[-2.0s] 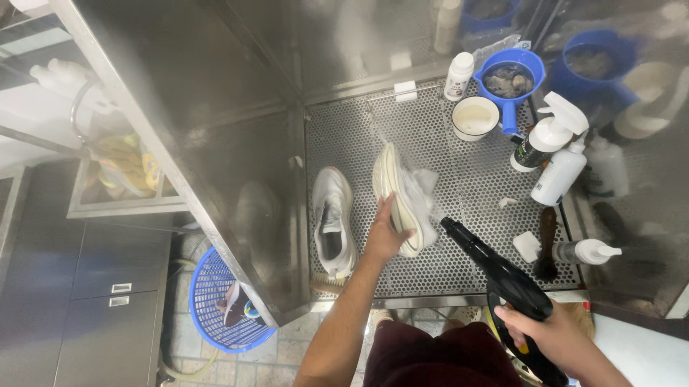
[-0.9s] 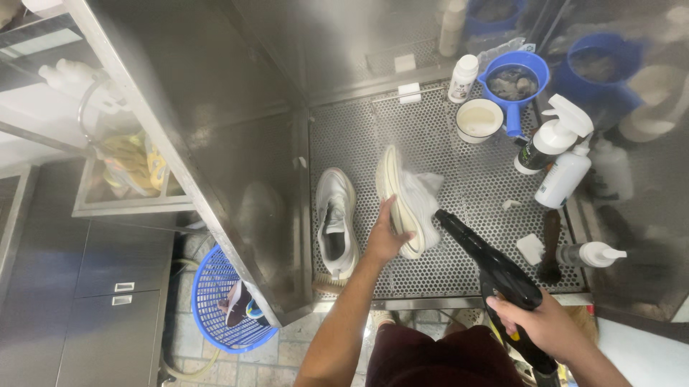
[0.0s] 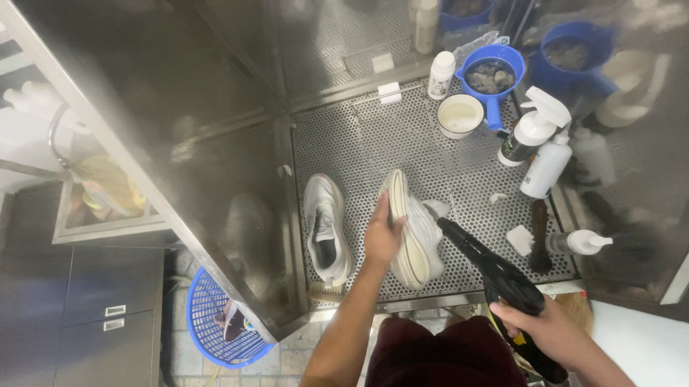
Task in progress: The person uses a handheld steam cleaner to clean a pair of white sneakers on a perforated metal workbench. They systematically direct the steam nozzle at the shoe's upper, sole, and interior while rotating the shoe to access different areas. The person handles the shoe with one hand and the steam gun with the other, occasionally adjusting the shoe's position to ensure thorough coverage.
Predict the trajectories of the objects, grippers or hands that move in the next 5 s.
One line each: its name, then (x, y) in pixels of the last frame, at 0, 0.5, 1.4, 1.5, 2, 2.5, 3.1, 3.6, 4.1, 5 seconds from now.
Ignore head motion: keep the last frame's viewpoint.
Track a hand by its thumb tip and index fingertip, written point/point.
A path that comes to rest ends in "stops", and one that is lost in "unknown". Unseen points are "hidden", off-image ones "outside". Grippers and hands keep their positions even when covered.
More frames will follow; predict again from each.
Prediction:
white sneaker: (413, 230) (412, 232) (410, 233) (408, 232) (394, 213) (374, 210) (388, 208) (391, 213) (418, 173) (434, 191)
black steam gun: (506, 284) (495, 260) (505, 263) (507, 267) (545, 295) (507, 291) (497, 264) (514, 256) (543, 283) (549, 318)
left hand: (407, 216)/(383, 188) (403, 221)/(383, 191) (400, 223)/(383, 193) (396, 220)/(381, 192) (371, 206)/(354, 182) (396, 221)/(368, 209) (397, 230)/(393, 207) (408, 219)/(397, 203) (418, 180)/(423, 159) (433, 181)/(433, 181)
right hand: (493, 304)/(509, 321) (481, 285)/(496, 303) (490, 288)/(505, 302) (492, 294)/(507, 306) (530, 321)/(543, 324) (495, 317)/(508, 323) (484, 283)/(500, 300) (498, 279)/(511, 290) (528, 311)/(539, 312) (534, 344)/(547, 348)

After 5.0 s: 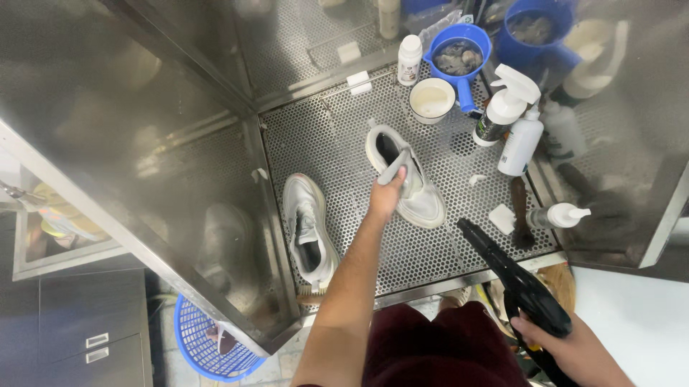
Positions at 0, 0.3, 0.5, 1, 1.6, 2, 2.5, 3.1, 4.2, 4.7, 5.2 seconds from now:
white sneaker: (406, 178) (402, 177) (403, 177) (403, 178) (401, 176) (400, 176) (404, 176) (402, 175) (406, 177) (394, 208) (399, 213)
black steam gun: (525, 290) (523, 293) (516, 291) (514, 291) (515, 290) (517, 290) (528, 294) (530, 292) (532, 304) (535, 304) (487, 286)
left hand: (404, 169)/(404, 168) (397, 163)/(401, 163) (396, 161)/(404, 163) (378, 154)/(404, 161) (361, 152)/(397, 147) (358, 155)/(398, 152) (379, 165)/(397, 162) (360, 161)/(397, 161) (410, 197)/(434, 172) (410, 180)/(403, 160) (378, 178)/(369, 166)
right hand: (514, 317)/(526, 319) (511, 319)/(528, 330) (504, 317)/(516, 320) (501, 318)/(514, 320) (504, 318)/(517, 323) (507, 319)/(520, 322) (514, 320)/(532, 333) (516, 319)/(529, 326) (519, 334)/(528, 335) (525, 337)/(533, 336) (479, 318)/(492, 314)

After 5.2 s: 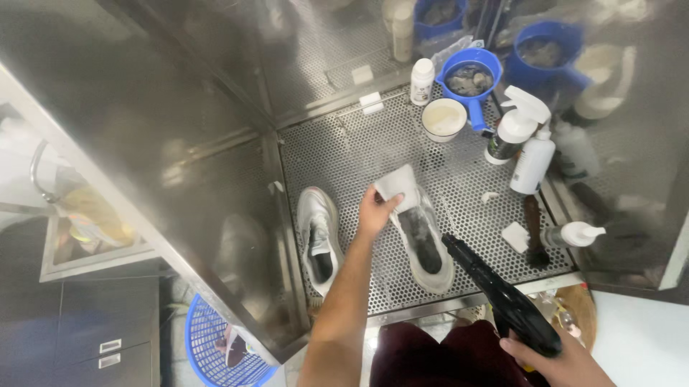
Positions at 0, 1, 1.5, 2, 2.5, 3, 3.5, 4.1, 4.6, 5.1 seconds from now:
black steam gun: (512, 309) (512, 301) (497, 291) (498, 293) (504, 299) (513, 296) (514, 295) (521, 295) (521, 300) (536, 306)
left hand: (400, 197)/(391, 185) (349, 184)/(381, 169) (337, 185)/(384, 170) (341, 180)/(385, 168) (337, 183)/(381, 167) (346, 180)/(385, 168) (352, 178)/(387, 166) (352, 179)/(386, 169) (348, 178)/(382, 167) (392, 197)/(352, 176)
right hand: (505, 342)/(518, 338) (506, 328)/(517, 331) (489, 321)/(501, 325) (491, 328)/(505, 322) (497, 334)/(511, 333) (504, 331)/(517, 329) (501, 329)/(517, 328) (514, 330)/(518, 324) (506, 327)/(521, 334) (522, 343)/(534, 340)

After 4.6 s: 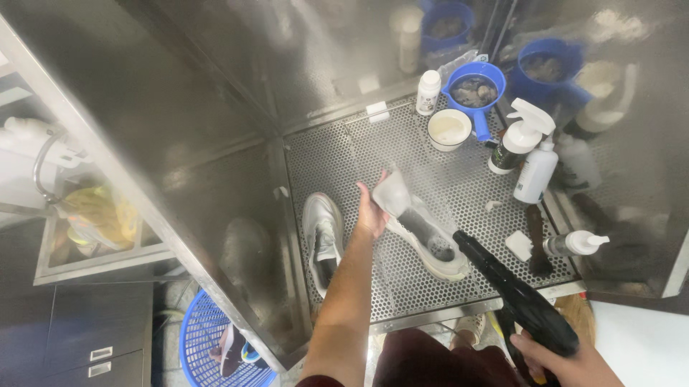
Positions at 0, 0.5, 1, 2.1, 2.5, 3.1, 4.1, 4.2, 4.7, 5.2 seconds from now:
white sneaker: (421, 227) (423, 231) (429, 227) (386, 153) (381, 168) (388, 193) stops
black steam gun: (526, 304) (541, 311) (543, 320) (516, 304) (514, 304) (508, 286) (489, 269) (490, 267) (490, 266) (498, 269)
left hand: (355, 181)/(387, 171) (398, 201)/(358, 178) (424, 199)/(434, 203) (370, 165)/(381, 144) (369, 184)/(366, 159) (399, 199)/(397, 187) (395, 194)/(394, 186) (396, 194)/(395, 186) (395, 195)/(395, 187) (396, 203)/(397, 192)
right hand: (513, 331)/(526, 338) (528, 347)/(538, 345) (532, 354)/(543, 352) (509, 337)/(521, 338) (507, 337)/(518, 339) (501, 316)/(513, 325) (483, 296)/(505, 315) (484, 295)/(504, 314) (484, 294)/(498, 310) (489, 295)/(503, 307)

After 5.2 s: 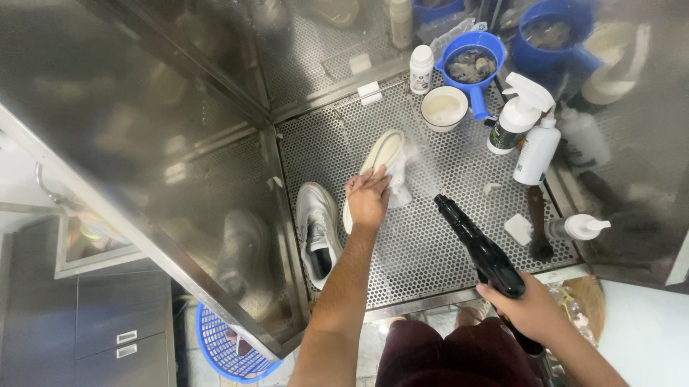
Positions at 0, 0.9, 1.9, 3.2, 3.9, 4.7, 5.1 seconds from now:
white sneaker: (379, 178) (380, 178) (401, 210) (392, 149) (391, 157) (390, 164) (390, 164)
black steam gun: (488, 258) (488, 263) (514, 270) (497, 265) (490, 257) (464, 252) (465, 250)
left hand: (387, 190)/(388, 179) (389, 192)/(388, 183) (372, 194)/(365, 181) (411, 181)/(400, 147) (395, 177)/(397, 162) (386, 178)/(389, 165) (387, 181)/(390, 166)
right hand: (478, 286)/(493, 297) (476, 291)/(491, 304) (500, 300)/(511, 303) (488, 292)/(502, 303) (480, 285)/(496, 297) (459, 280)/(478, 294) (460, 278)/(475, 291)

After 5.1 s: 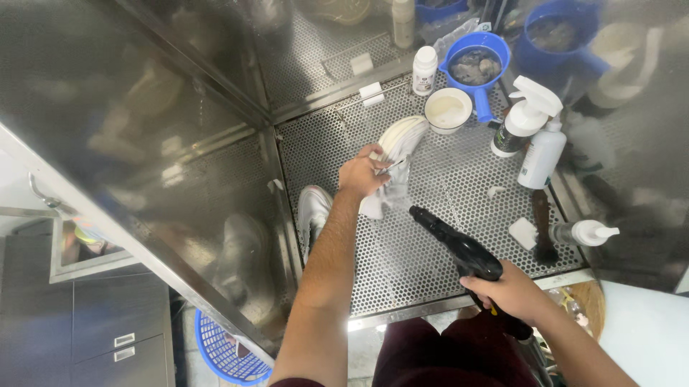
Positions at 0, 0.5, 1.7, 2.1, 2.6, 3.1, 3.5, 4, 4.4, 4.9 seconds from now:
white sneaker: (391, 164) (389, 162) (388, 196) (401, 212) (398, 212) (399, 210) (398, 212) (398, 216) (398, 173) (411, 177)
black steam gun: (468, 253) (495, 257) (528, 277) (502, 265) (463, 242) (448, 234) (452, 231) (482, 237) (537, 263) (536, 271)
left hand: (388, 181)/(391, 166) (382, 176)/(383, 165) (410, 212)/(418, 194) (423, 214)/(424, 195) (424, 207)/(423, 193) (426, 210)/(425, 196) (424, 211)/(423, 193) (425, 204)/(422, 193) (384, 173)/(383, 162) (372, 185)/(382, 171)
right hand: (463, 281)/(478, 294) (484, 289)/(497, 297) (519, 311)/(530, 310) (489, 293)/(504, 299) (458, 272)/(477, 279) (443, 264)/(460, 271) (445, 261)/(463, 265) (471, 269)/(482, 271) (521, 294)/(530, 296) (524, 302)/(534, 303)

